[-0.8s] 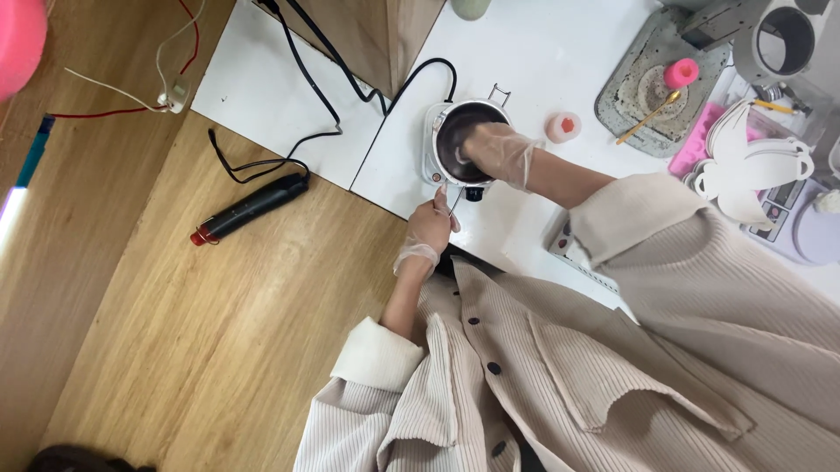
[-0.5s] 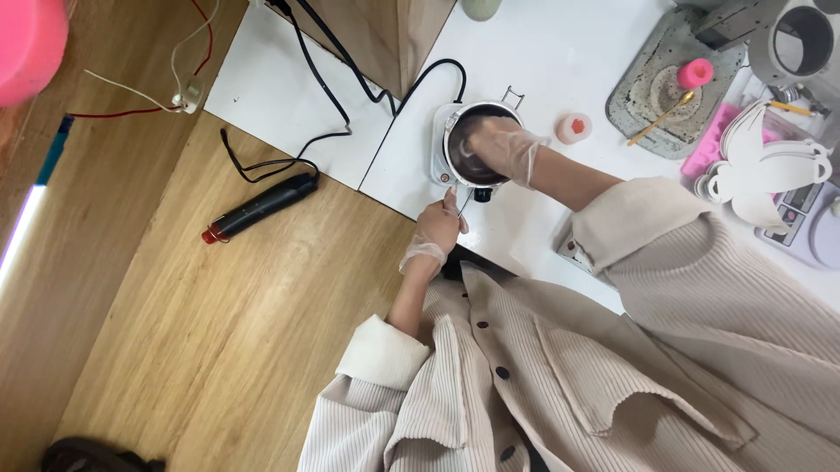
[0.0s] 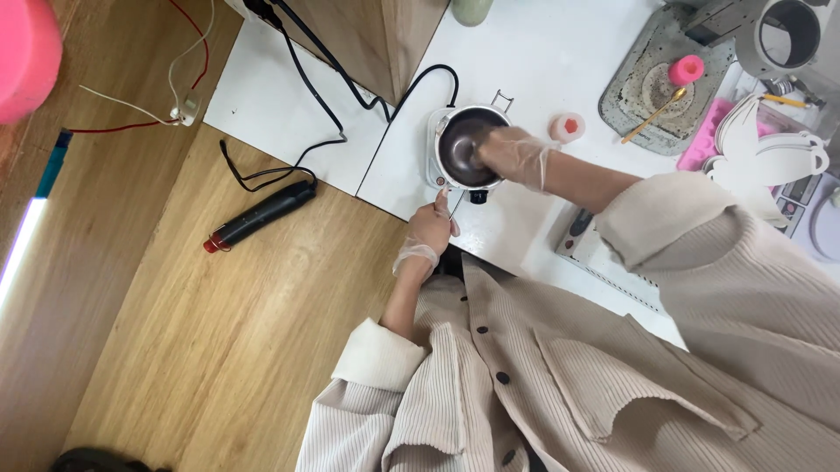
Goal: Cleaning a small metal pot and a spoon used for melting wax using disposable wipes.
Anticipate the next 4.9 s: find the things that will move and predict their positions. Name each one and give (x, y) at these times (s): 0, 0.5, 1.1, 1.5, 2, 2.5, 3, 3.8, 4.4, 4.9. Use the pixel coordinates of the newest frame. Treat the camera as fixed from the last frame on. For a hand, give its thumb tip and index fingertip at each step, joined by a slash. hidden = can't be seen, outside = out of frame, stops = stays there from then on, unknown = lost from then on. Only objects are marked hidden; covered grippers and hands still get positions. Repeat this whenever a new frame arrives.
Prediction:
small metal melting pot: (474, 147) (472, 146) (464, 141) (467, 140) (468, 146) (465, 138) (468, 144) (481, 129) (517, 138) (482, 150)
crumpled pink-stained wipe: hidden hidden (446, 132) (461, 122) (448, 137) (461, 115) (483, 112) (540, 105) (605, 149) (486, 143)
left hand: (442, 187)/(454, 233) (440, 190)/(451, 232) (440, 185)/(453, 233) (439, 188)/(451, 232) (440, 188)/(452, 231) (439, 189)/(454, 229) (442, 190)/(456, 230) (449, 191)/(457, 223) (476, 206)/(478, 229) (453, 201)/(462, 238)
right hand: (480, 159)/(469, 160) (483, 159)/(480, 159) (456, 149)/(449, 144) (466, 147)/(462, 143) (469, 154)/(463, 148) (467, 149)/(461, 146) (471, 150)/(466, 148) (560, 117)/(531, 95) (628, 137)/(611, 125) (491, 149)/(493, 127)

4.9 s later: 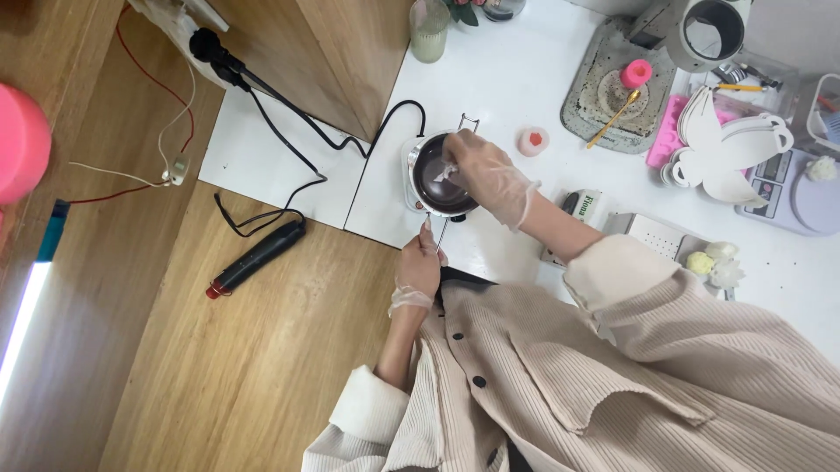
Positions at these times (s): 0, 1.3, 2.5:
right hand: (453, 172)/(452, 153) (443, 187)/(439, 176) (452, 189)/(446, 191)

